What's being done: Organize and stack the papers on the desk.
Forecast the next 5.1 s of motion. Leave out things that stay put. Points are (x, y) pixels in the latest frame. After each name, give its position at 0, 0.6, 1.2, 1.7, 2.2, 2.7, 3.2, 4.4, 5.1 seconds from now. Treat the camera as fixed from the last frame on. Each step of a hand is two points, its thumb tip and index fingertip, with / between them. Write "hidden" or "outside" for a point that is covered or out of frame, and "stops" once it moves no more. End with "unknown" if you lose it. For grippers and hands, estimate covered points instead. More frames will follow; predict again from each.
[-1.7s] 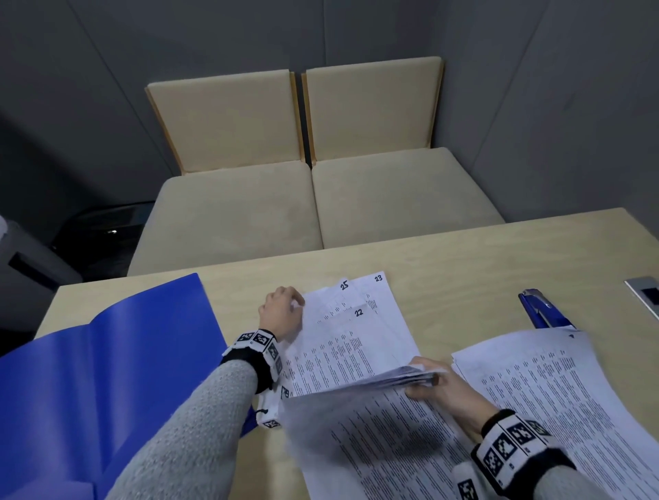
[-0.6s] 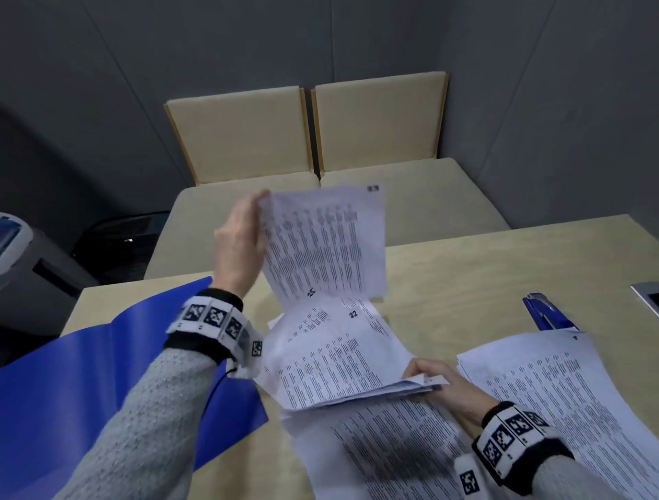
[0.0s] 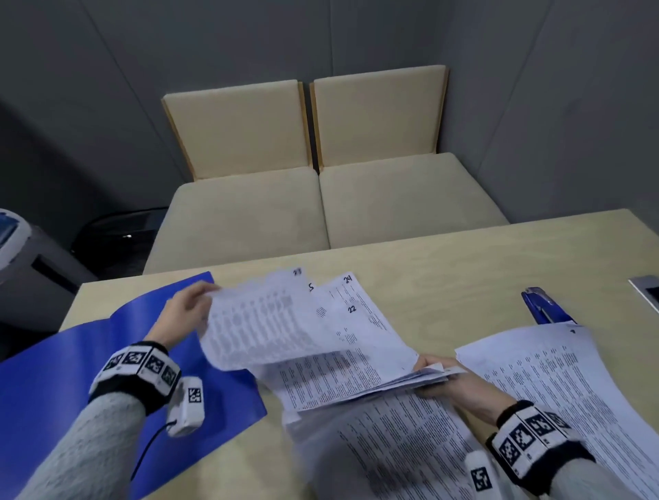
thick stack of printed papers: (383, 438) (378, 431) (393, 447) (389, 444) (374, 428) (358, 419) (367, 409) (378, 404) (389, 413)
printed sheet numbered 23: (266, 322) (244, 402) (244, 402) (244, 402) (244, 402) (272, 374) hidden hidden hidden
printed sheet numbered 22: (329, 369) (329, 369) (346, 343) (246, 329) (242, 403) (251, 371) hidden hidden hidden
printed sheet numbered 24: (369, 311) (369, 311) (369, 311) (369, 311) (369, 311) (369, 311) (369, 311) (360, 295) (301, 293)
left hand: (209, 296)/(225, 293) (312, 331)/(312, 307) (331, 269)/(328, 272) (232, 236)/(232, 239) (255, 329)/(252, 322) (250, 308)/(255, 299) (332, 319)/(325, 329) (327, 254)/(325, 257) (243, 234)/(246, 236)
right hand: (417, 395)/(418, 383) (407, 388)/(400, 377) (422, 388)/(427, 390) (419, 395)/(419, 388) (405, 386)/(394, 376) (381, 373)/(373, 358) (376, 343)/(368, 332) (394, 365)/(386, 354) (422, 369)/(408, 357)

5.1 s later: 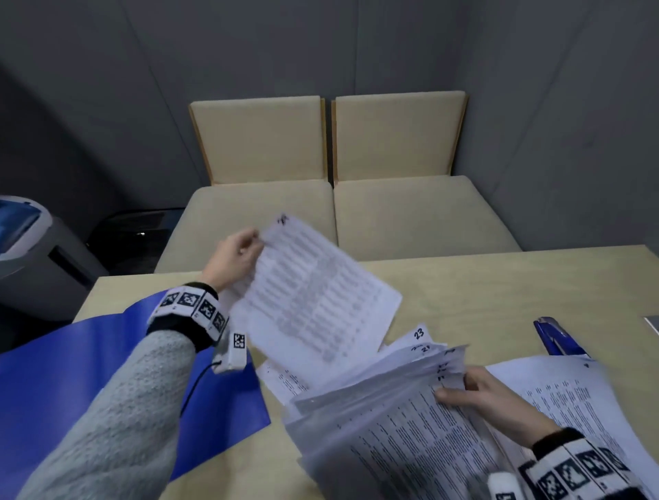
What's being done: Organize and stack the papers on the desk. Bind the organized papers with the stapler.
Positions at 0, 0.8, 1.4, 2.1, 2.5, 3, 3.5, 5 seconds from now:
thick stack of printed papers: (396, 433) (384, 426) (384, 364) (379, 292) (376, 304) (371, 289) (367, 367) (361, 400)
thin stack of printed papers: (571, 428) (571, 428) (571, 428) (571, 428) (571, 428) (571, 428) (580, 450) (359, 397)
printed sheet numbered 24: (314, 304) (318, 342) hidden hidden hidden hidden hidden hidden
printed sheet numbered 25: (286, 383) (350, 320) hidden hidden hidden hidden hidden hidden
left hand: (263, 241)/(266, 244) (306, 324)/(312, 325) (329, 257)/(334, 279) (332, 279)/(318, 267) (330, 304)/(311, 282) (333, 293)/(329, 290) (313, 347)/(307, 337) (327, 381)/(315, 365)
right hand: (433, 390)/(419, 377) (415, 386)/(402, 377) (431, 310)/(428, 300) (423, 280)/(456, 267) (435, 296)/(441, 286) (408, 296)/(412, 289) (554, 396)/(586, 374) (408, 377)/(412, 359)

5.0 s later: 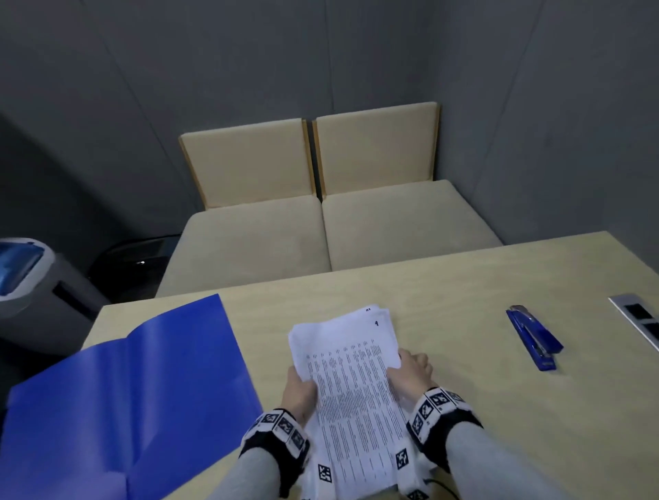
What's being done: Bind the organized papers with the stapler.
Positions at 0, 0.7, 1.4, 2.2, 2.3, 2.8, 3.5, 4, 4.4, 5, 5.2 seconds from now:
thick stack of printed papers: (350, 397) (354, 320) (364, 317) (369, 319) (368, 315) (365, 322) (363, 321) (372, 321) (372, 324) (365, 318) (364, 320)
left hand: (317, 381)/(306, 368) (320, 316)/(302, 303) (344, 287)/(350, 283) (312, 321)/(305, 310) (308, 315)/(306, 306) (301, 285)/(291, 291) (347, 302)/(316, 302) (370, 294)/(381, 281) (330, 296)/(325, 285) (331, 317)/(318, 302) (329, 315)/(312, 301)
right hand: (391, 371)/(395, 355) (386, 304)/(396, 280) (393, 289)/(386, 268) (419, 309)/(428, 293) (425, 301)/(431, 299) (425, 315)/(418, 283) (431, 309)/(419, 302) (439, 310)/(459, 273) (402, 305)/(397, 297) (408, 291)/(422, 261) (421, 297)/(398, 257)

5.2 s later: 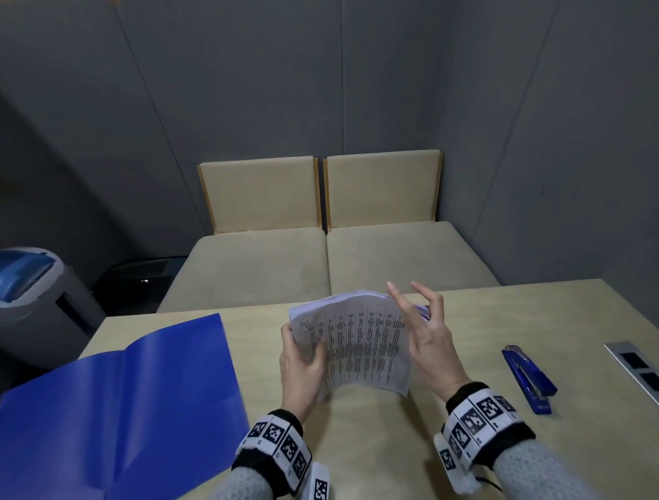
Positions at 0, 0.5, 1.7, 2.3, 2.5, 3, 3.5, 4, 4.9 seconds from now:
thick stack of printed papers: (358, 343) (358, 343) (359, 340) (354, 342) (355, 344) (370, 347) (367, 350) (362, 346) (376, 340)
left hand: (325, 337)/(311, 322) (320, 330)/(289, 291) (313, 320)/(309, 319) (314, 316)/(310, 309) (328, 308)/(332, 300) (306, 323)/(290, 326) (322, 344)/(317, 335) (296, 324)/(294, 324) (380, 317)/(384, 315)
right hand: (415, 325)/(393, 284) (412, 317)/(395, 283) (407, 308)/(408, 280) (407, 303)/(401, 300) (386, 310)/(379, 284) (418, 321)/(413, 314) (421, 343)/(429, 325) (427, 324)/(418, 316) (429, 333)/(454, 300)

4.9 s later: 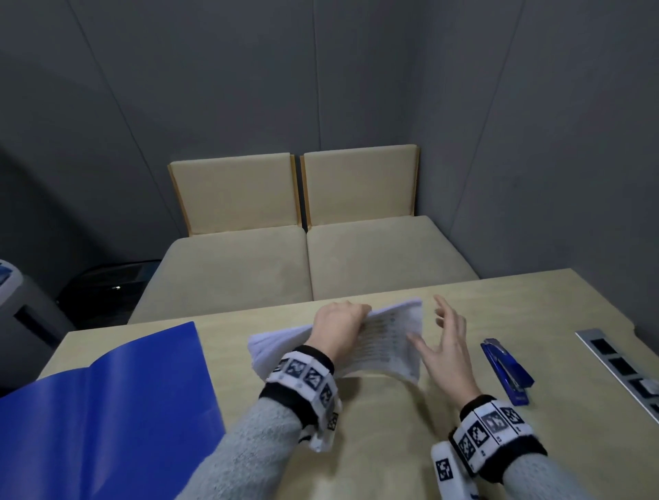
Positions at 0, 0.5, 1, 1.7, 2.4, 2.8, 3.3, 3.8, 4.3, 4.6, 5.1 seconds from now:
thick stack of printed papers: (355, 345) (338, 331) (331, 338) (356, 428) (358, 432) (363, 432) (363, 432) (359, 432) (362, 433) stops
blue stapler: (507, 370) (507, 370) (507, 370) (507, 370) (507, 370) (512, 361) (463, 329) (332, 328) (317, 342) (316, 346) (312, 346)
left hand: (359, 320)/(363, 317) (307, 331)/(307, 329) (310, 355)/(309, 345) (314, 367)/(299, 378) (305, 364)/(293, 367) (305, 367)/(300, 368) (305, 368)/(300, 367) (308, 365)/(306, 369) (311, 359)/(309, 363) (312, 360)/(305, 363) (305, 376)/(302, 369)
right hand: (409, 334)/(433, 299) (374, 317)/(369, 304) (352, 334)/(358, 321) (385, 393)/(381, 387) (387, 351)/(385, 362) (451, 335)/(467, 330) (450, 319)/(472, 328) (327, 323)/(340, 317) (309, 327)/(319, 328) (307, 327)/(318, 334) (304, 328)/(315, 335)

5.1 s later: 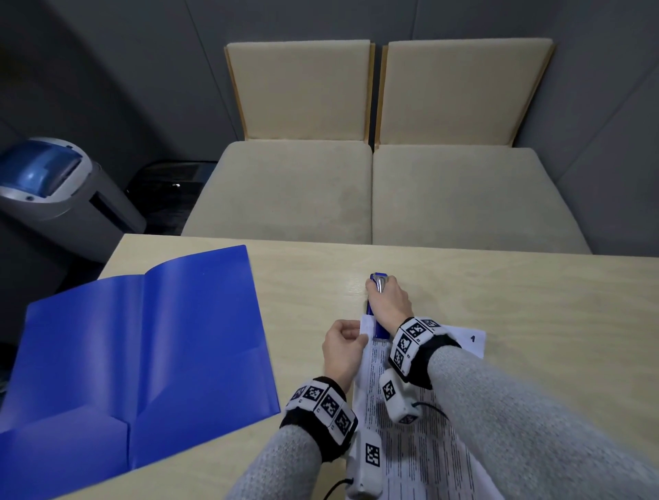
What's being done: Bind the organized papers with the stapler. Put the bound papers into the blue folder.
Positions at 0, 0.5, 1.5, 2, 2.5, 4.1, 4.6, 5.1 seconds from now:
thick stack of printed papers: (422, 418) (420, 416) (421, 413) (419, 412) (408, 411) (435, 274) (378, 298) (368, 312)
blue stapler: (378, 306) (367, 304) (366, 299) (475, 293) (584, 409) stops
blue folder: (139, 361) (139, 361) (139, 361) (139, 361) (139, 361) (319, 372) (319, 369) (315, 384)
left hand: (364, 336)/(362, 327) (366, 334)/(357, 331) (379, 333)/(366, 318) (370, 349)/(365, 336) (354, 339)/(342, 319) (370, 422)/(374, 390) (376, 411)/(389, 400) (390, 406)/(398, 398)
right hand: (370, 281)/(381, 290) (357, 278)/(368, 288) (358, 275)/(368, 285) (462, 267)/(475, 267) (466, 366)/(479, 336) (444, 312)/(445, 313) (411, 340)/(407, 315) (411, 347)/(401, 316)

